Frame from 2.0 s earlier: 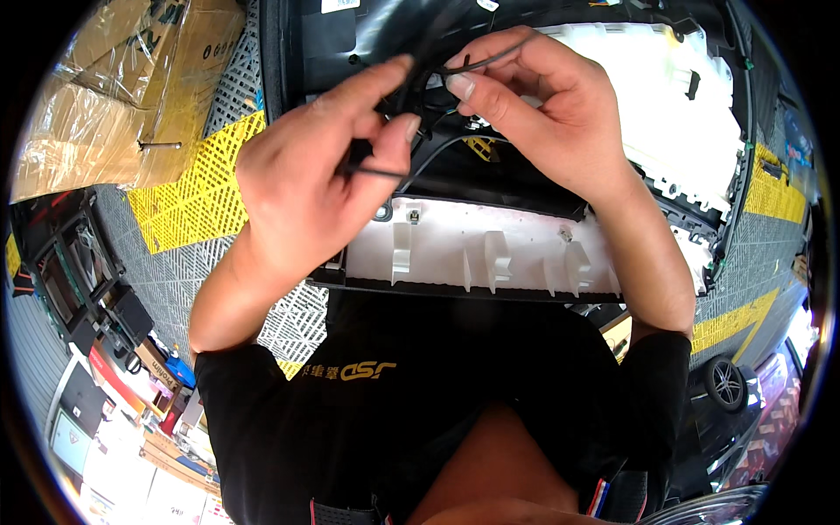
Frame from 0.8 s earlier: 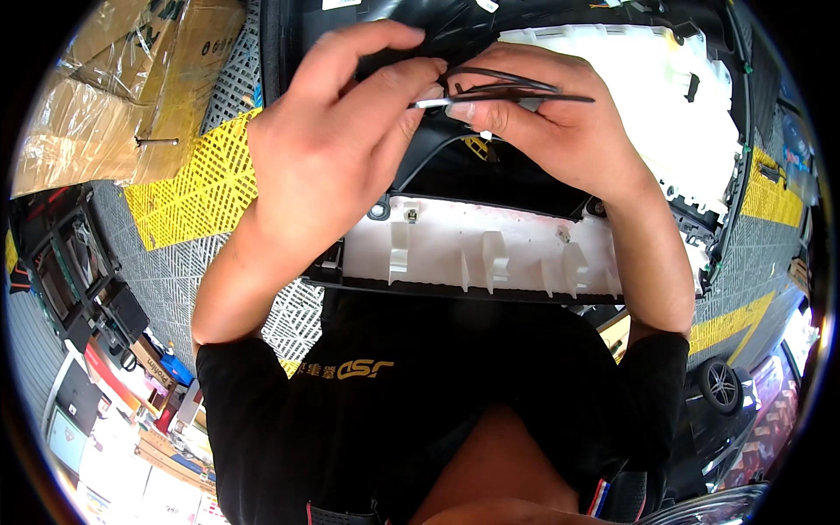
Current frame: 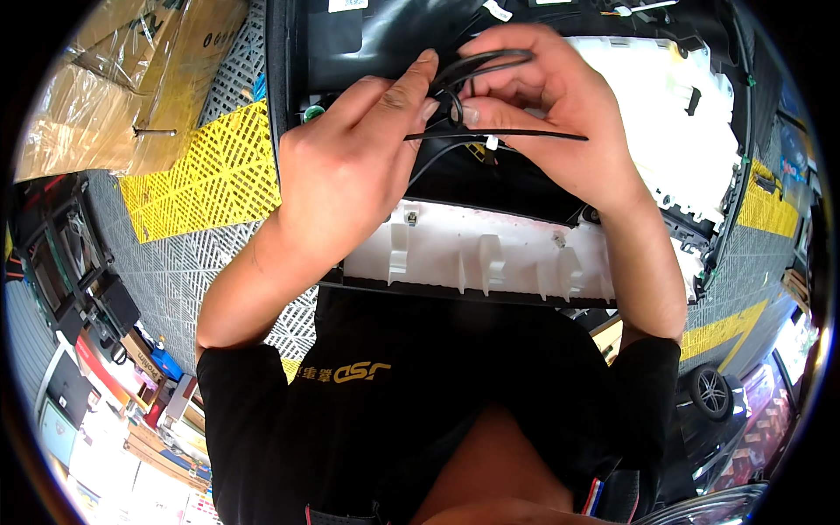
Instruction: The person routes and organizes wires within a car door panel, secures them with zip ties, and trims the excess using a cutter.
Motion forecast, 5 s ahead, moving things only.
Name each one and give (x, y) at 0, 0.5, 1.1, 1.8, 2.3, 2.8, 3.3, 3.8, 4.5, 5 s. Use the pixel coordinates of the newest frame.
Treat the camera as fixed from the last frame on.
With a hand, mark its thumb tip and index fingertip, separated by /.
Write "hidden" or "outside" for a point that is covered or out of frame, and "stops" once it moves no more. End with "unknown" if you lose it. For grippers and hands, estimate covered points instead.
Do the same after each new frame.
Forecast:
black zip tie: (496, 133) (505, 117) (479, 187) (410, 59) (420, 53) (381, 37) (371, 49) (420, 47) (285, 65) (494, 178)
bundle of black wires: (454, 81) (454, 86) (439, 86) (412, 95) (414, 95) (418, 100) (427, 109) (415, 96) (426, 102) (460, 103)
left hand: (421, 112)/(435, 57) (427, 106)/(441, 64) (398, 129)/(421, 101) (385, 80)/(392, 52) (384, 73)/(394, 47) (403, 79)/(406, 51) (419, 80)/(408, 58) (386, 60)/(375, 46) (266, 78)/(267, 65) (430, 116)/(452, 98)
right hand: (473, 113)/(463, 48) (486, 125)/(475, 86) (445, 109)/(439, 87) (432, 101)/(432, 77) (433, 98)/(432, 74) (437, 95)/(437, 71) (446, 98)/(435, 70) (444, 103)/(440, 85) (473, 85)/(454, 53) (500, 132)/(514, 127)

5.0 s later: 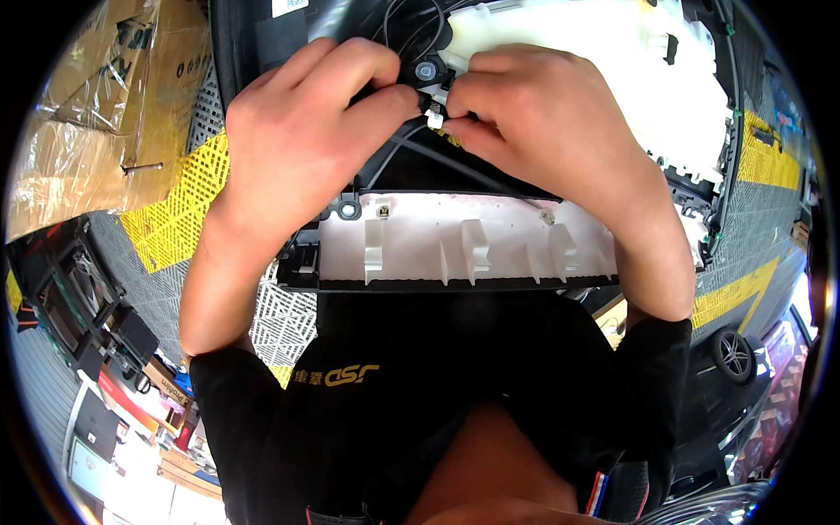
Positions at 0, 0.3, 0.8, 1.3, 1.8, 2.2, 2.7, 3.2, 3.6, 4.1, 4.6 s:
black zip tie: (459, 165) (463, 158) (380, 83) (342, 105) (340, 133) (324, 126) (316, 119) (334, 123) (314, 111) (320, 129) (334, 140)
bundle of black wires: (415, 94) (417, 95) (389, 74) (361, 88) (362, 90) (349, 89) (345, 88) (344, 86) (354, 82) (371, 75) (373, 75)
left hand: (385, 114)/(400, 92) (395, 99)/(399, 87) (351, 97)/(347, 69) (315, 88)/(302, 82) (366, 116)/(302, 133) (293, 95)/(254, 119) (296, 109)/(261, 115) (303, 109)/(295, 85) (312, 96)/(316, 73) (316, 97)/(319, 71) (328, 92)/(331, 69)
right hand: (461, 117)/(473, 109) (467, 107)/(482, 97) (456, 101)/(428, 76) (479, 95)/(394, 82) (453, 107)/(403, 94) (451, 102)/(388, 85) (449, 101)/(387, 83) (444, 108)/(395, 94) (445, 109)/(399, 95) (473, 81)/(458, 59) (459, 19)/outside

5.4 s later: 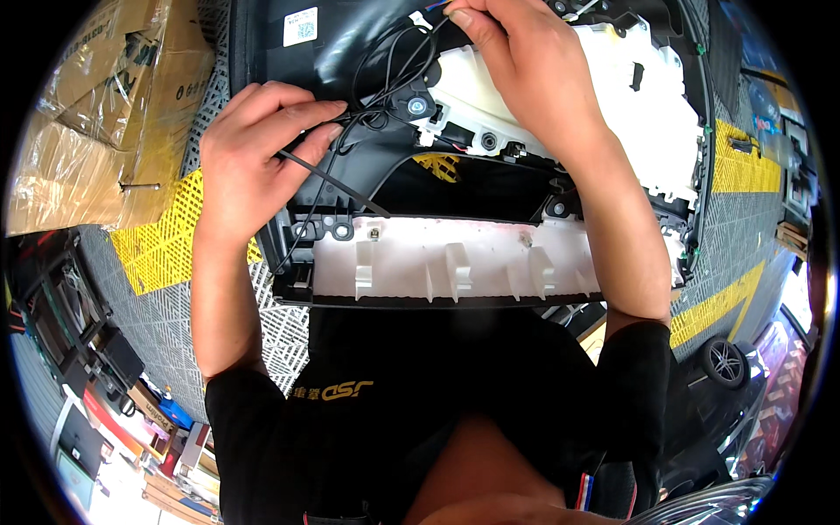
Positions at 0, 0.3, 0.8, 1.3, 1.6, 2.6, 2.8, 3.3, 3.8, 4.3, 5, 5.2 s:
black zip tie: (332, 181) (333, 183) (337, 179) (334, 182) (326, 195) (361, 197) (358, 192) (353, 198) (346, 220) (263, 169) hidden hidden
bundle of black wires: (375, 105) (371, 105) (366, 109) (365, 110) (363, 113) (372, 110) (365, 112) (363, 119) (364, 120) (306, 114) hidden hidden
left hand: (331, 129)/(336, 104) (331, 131)/(336, 105) (333, 129)/(335, 105) (333, 129)/(334, 107) (335, 131)/(333, 108) (329, 133)/(351, 107) (325, 133)/(347, 107) (328, 136)/(346, 109) (325, 145)/(340, 121) (286, 133)/(283, 117) (278, 118)/(269, 111) (258, 140)/(257, 127)
right hand: (459, 15)/(464, 10) outside (446, 54)/(437, 28) (444, 55)/(430, 30) (427, 66)/(412, 41) (617, 283)/(636, 234) (617, 364)/(624, 346) (662, 239)/(671, 220) (620, 222)/(626, 206) (539, 303)/(548, 297) (543, 211)/(553, 186) (543, 233)/(553, 210)

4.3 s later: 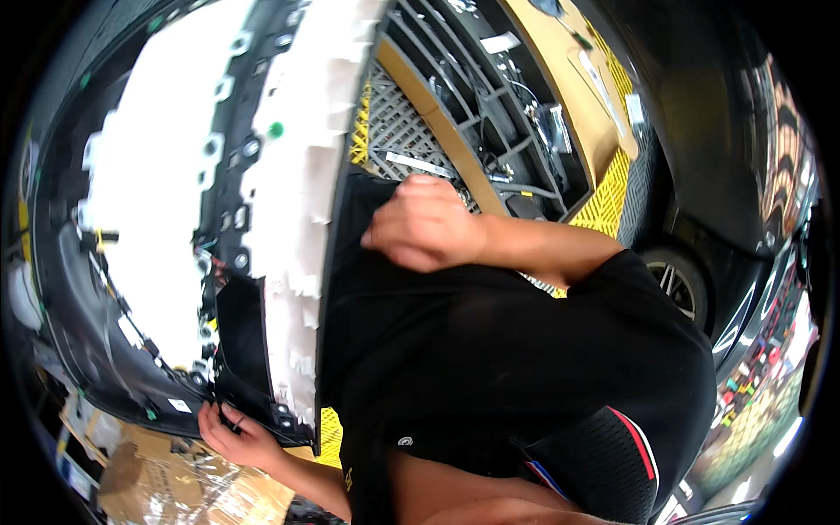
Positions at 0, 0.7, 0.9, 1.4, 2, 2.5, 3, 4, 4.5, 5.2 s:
black zip tie: (236, 423) hidden hidden hidden (257, 415) (272, 402) (285, 403) (303, 401) (298, 392) (298, 390)
bundle of black wires: (210, 391) hidden hidden hidden (235, 386) (231, 396) (233, 399) (227, 409) stops
blue utility knife: hidden hidden (515, 166) (515, 166) hidden hidden hidden (259, 258) (291, 280) (311, 282)
left hand: (218, 407)/(211, 404) (212, 406)/(210, 405) (223, 418)/(218, 413) (222, 419)/(217, 414) (245, 396)/(238, 395) (246, 390)/(238, 387) (252, 387)/(242, 388) (257, 382)/(250, 394) (267, 373)/(257, 396) (267, 375)/(257, 396)
right hand: (383, 243)/(372, 235) (304, 189)/(294, 154) (329, 190)/(314, 163) (504, 168)/(504, 167) (496, 179)/(500, 180) (537, 165)/(544, 166) (580, 156)/(590, 160) (227, 345)/(213, 339) (256, 345)/(225, 357) (274, 355)/(255, 349)

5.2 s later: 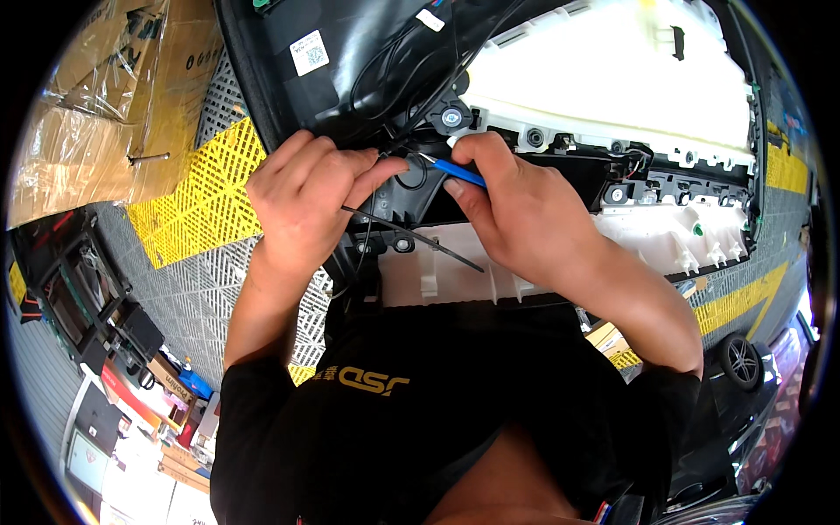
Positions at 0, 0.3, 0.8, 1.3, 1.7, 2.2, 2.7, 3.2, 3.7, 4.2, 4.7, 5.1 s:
black zip tie: (411, 234) (412, 240) (316, 221) (120, 159) (113, 122) (522, 222) (676, 56) (669, 54) (694, 57) (692, 49) (728, 83) (724, 77)
bundle of black wires: (398, 139) (398, 139) (407, 129) (407, 129) (407, 129) (407, 129) (407, 129) (412, 92) outside outside outside outside
blue utility knife: (457, 171) (432, 158) (592, 115) (558, 108) (579, 109) (586, 147) (681, 107) (677, 108) (696, 121) stops
black and white car door panel: (518, 60) (518, 60) (518, 60) (518, 60) (518, 60) (518, 60) (518, 60) (518, 60) (518, 60) (514, 39) (536, 43) (536, 43)
left hand: (396, 168)/(362, 160) (390, 164)/(364, 161) (346, 151)/(314, 157) (142, 163)/(124, 170) (130, 138)/(149, 100) (544, 140)/(570, 84) (371, 90)/(426, 21) (416, 80)/(416, 45) unknown
right hand: (457, 189)/(471, 163) (437, 179)/(463, 172) (565, 129)/(577, 116) (545, 122)/(556, 114) (560, 122)/(562, 117) (519, 197)/(515, 142) (661, 97)/(645, 79) (653, 90)/(635, 73) (671, 100)/(656, 85) (667, 98)/(652, 79) (677, 119)/(672, 94) (671, 118)/(668, 91)

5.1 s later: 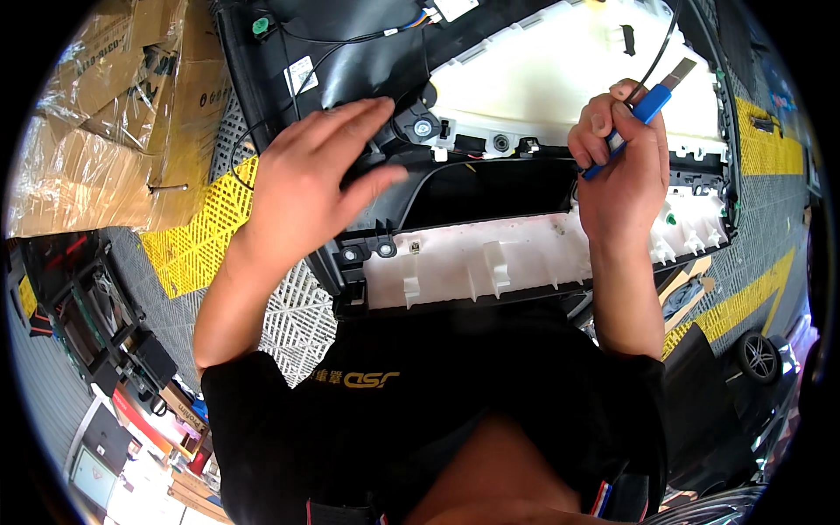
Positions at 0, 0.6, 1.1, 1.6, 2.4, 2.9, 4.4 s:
black zip tie: (659, 55) (647, 37) (655, 51) (684, 37) (699, 70) (679, 78) (605, 41)
bundle of black wires: (315, 52) (315, 52) (315, 52) (315, 52) (464, 42) (338, 25) (388, 84)
blue utility knife: (646, 108) (639, 98) (643, 101) (653, 109) (643, 128) (637, 130) (615, 109)
black and white car door panel: (486, 68) (477, 66) (496, 55) (514, 45) stops
left hand: (387, 169)/(389, 107) (385, 123)/(384, 78) (318, 189)/(330, 154) (294, 129)/(302, 98) (429, 36)/(454, 13) outside (332, 78)/(369, 64)
right hand: (617, 109)/(609, 85) (612, 105)/(600, 83) (612, 102)/(609, 88) (618, 112)/(618, 99) (604, 127)/(603, 113) (598, 123)/(599, 114) (580, 106)/(570, 91)

